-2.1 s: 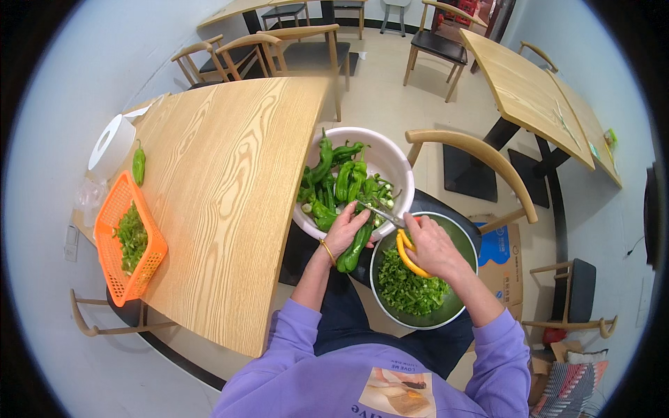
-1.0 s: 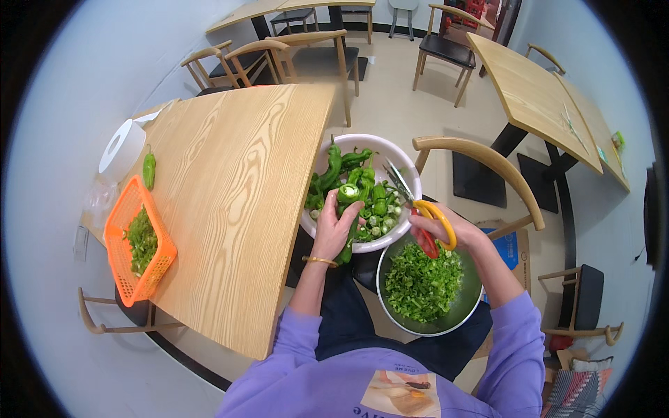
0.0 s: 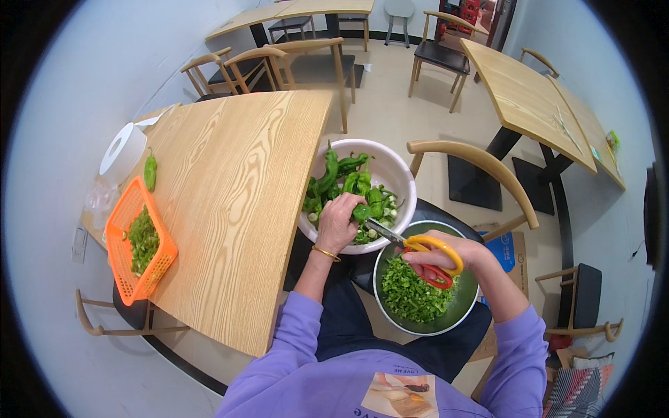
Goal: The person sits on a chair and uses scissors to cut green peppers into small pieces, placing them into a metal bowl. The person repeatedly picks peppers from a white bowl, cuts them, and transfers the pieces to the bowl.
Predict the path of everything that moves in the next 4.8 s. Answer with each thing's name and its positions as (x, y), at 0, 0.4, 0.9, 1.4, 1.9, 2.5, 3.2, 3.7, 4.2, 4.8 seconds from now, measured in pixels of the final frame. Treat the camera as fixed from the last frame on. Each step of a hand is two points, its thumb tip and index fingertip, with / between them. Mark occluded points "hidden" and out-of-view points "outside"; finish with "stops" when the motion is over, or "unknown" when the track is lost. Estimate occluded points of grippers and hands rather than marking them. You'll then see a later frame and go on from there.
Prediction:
scissors with yellow and red handles: (412, 248) (396, 237) (366, 241) (388, 233) (418, 261) (450, 295) (448, 305) (445, 314) (440, 312) (445, 306)
long green pepper: (360, 213) (353, 207) (344, 213) (334, 229) (349, 229) (399, 232) (413, 223) (427, 249) (420, 250) (426, 266)
left hand: (352, 215)/(360, 201) (342, 212)/(346, 197) (341, 209)/(333, 199) (344, 196)/(340, 197) (338, 203)/(356, 198) (398, 242)/(405, 217) (408, 231)/(402, 201) (425, 217)/(428, 218) (412, 220)/(426, 221) (428, 247)/(426, 247)
right hand: (403, 257)/(405, 262) (380, 244)/(393, 256) (354, 240)/(366, 250) (377, 226)/(375, 236) (421, 257)/(403, 263) (450, 309)/(436, 300) (438, 320)/(440, 302) (436, 326)/(434, 310) (433, 322)/(431, 309) (437, 314)/(429, 308)

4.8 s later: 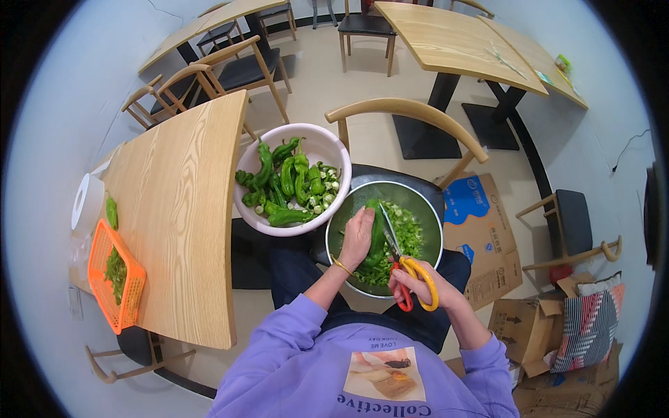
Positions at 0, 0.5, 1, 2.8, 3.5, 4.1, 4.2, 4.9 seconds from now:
scissors with yellow and red handles: (402, 263) (412, 273) (419, 275) (414, 297) (417, 292) (412, 290) (411, 288) (407, 284)
long green pepper: (375, 228) (379, 231) (387, 236) (369, 231) (370, 239) (376, 237) (375, 238) (372, 233)
left hand: (369, 208)/(372, 210) (378, 249)/(376, 224) (374, 250)/(381, 229) (356, 225)/(359, 225) (359, 223)/(359, 224) (364, 228)/(364, 229) stops
right hand: (394, 273)/(388, 269) (405, 283)/(405, 288) (413, 284)/(406, 284) (406, 310)/(411, 286) (413, 306)/(416, 282) (407, 300)/(411, 284) (407, 297)/(413, 280) (401, 295)/(405, 280)

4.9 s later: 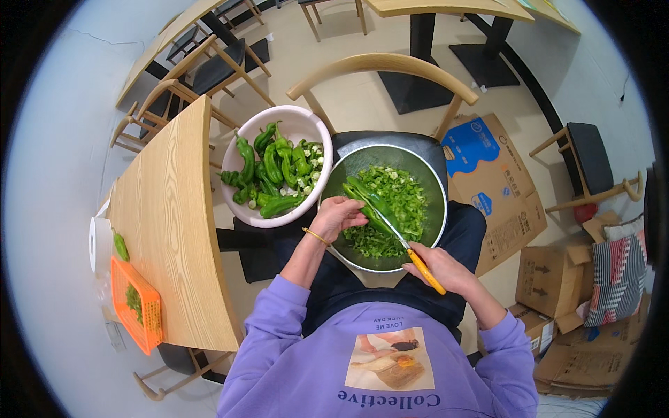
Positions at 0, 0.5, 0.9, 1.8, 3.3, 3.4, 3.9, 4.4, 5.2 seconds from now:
scissors with yellow and red handles: (412, 254) (417, 249) (411, 254) (415, 246) (419, 232) (419, 237) (411, 254) stops
long green pepper: (367, 204) (368, 202) (375, 207) (376, 204) (357, 210) (360, 219) (360, 252) stops
left hand: (361, 202)/(361, 206) (360, 199)/(359, 202) (373, 208)/(367, 211) (373, 202)/(367, 207) (353, 205)/(361, 202) (355, 217)/(365, 211) (356, 222)/(376, 231) (360, 221)/(377, 232) (357, 232)/(374, 239)
right hand: (406, 267)/(410, 249) (411, 261)/(414, 265) (405, 267)/(412, 251) (406, 258)/(413, 262) (412, 236)/(410, 243) (412, 251)/(414, 247) (411, 260)/(412, 243) (412, 268)/(415, 246) (405, 273)/(411, 255)

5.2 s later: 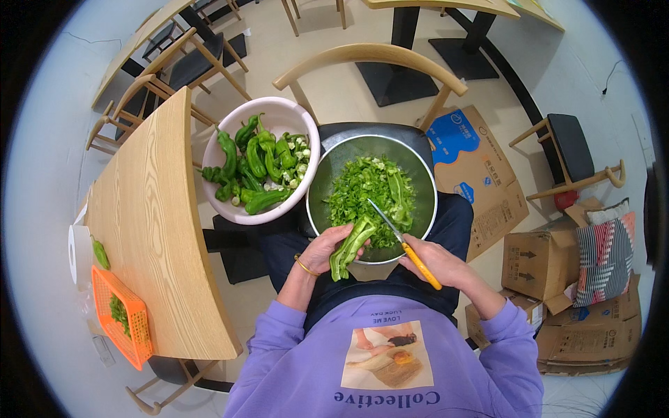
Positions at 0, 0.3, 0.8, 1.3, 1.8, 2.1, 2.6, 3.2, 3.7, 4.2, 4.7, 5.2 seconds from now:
long green pepper: (351, 247) (351, 248) (350, 241) (354, 242) (356, 254) (352, 242) (353, 238) (361, 227) (357, 225) (364, 226) (356, 225) (355, 238)
left hand: (348, 225)/(365, 230) (349, 225)/(365, 230) (347, 220)/(364, 223) (351, 223)/(363, 221) (352, 229)/(367, 235) (348, 221)/(362, 224) (348, 221)/(359, 217) (369, 238)/(359, 217) (365, 232)/(353, 211) (370, 236)/(360, 217) (364, 229)/(361, 220) (361, 226)/(361, 218)
right hand: (400, 263)/(404, 245) (400, 265)/(402, 238) (405, 263)/(405, 238) (407, 258)/(404, 230) (409, 266)/(407, 242) (408, 262)/(407, 237) (401, 261)/(403, 236) (400, 259)/(407, 243) (397, 266)/(403, 243) (397, 259)/(405, 236) (398, 258)/(402, 238) (399, 259)/(402, 231)

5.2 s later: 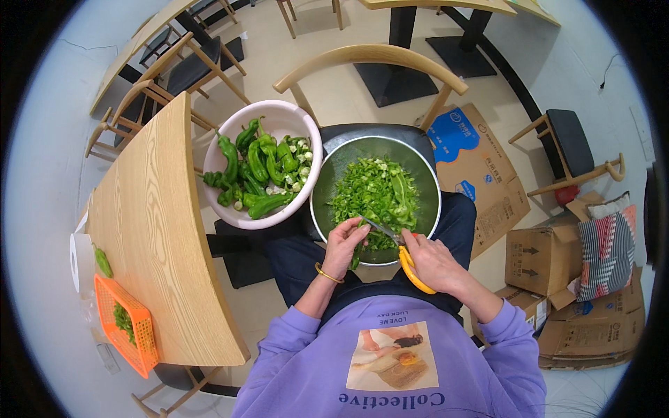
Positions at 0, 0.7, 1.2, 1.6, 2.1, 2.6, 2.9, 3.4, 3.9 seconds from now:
long green pepper: (360, 240) (359, 232) (359, 225) (362, 235) (357, 227) stops
left hand: (366, 228)/(365, 220) (368, 227)/(364, 218) (370, 232)/(358, 216) (369, 249)/(361, 230) (365, 239)/(351, 219) (365, 240)/(352, 221) (368, 244)/(358, 226) (367, 237)/(354, 219) (365, 237)/(355, 223)
right hand: (405, 259)/(406, 232) (408, 260)/(411, 239) (404, 262)/(405, 241) (395, 265)/(401, 249) (396, 270)/(400, 249) (395, 268)/(397, 250) stops

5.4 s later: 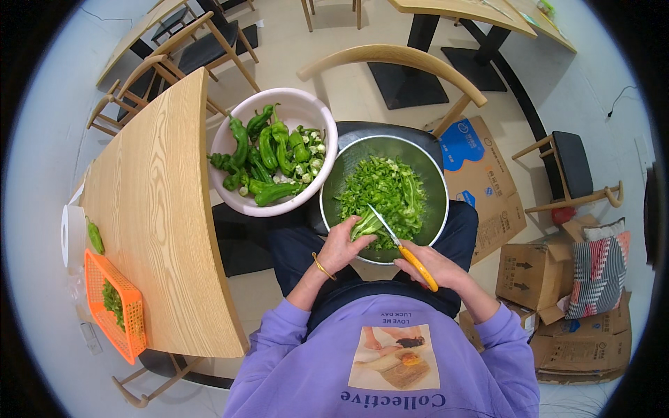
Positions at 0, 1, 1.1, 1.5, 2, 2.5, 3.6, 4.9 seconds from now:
left hand: (372, 240)/(362, 222) (371, 235)/(364, 222) (372, 235)/(365, 221) (366, 236)/(358, 222) (366, 232)/(355, 218) (363, 228)/(354, 217) (368, 232)/(365, 224) (369, 228)/(364, 225)

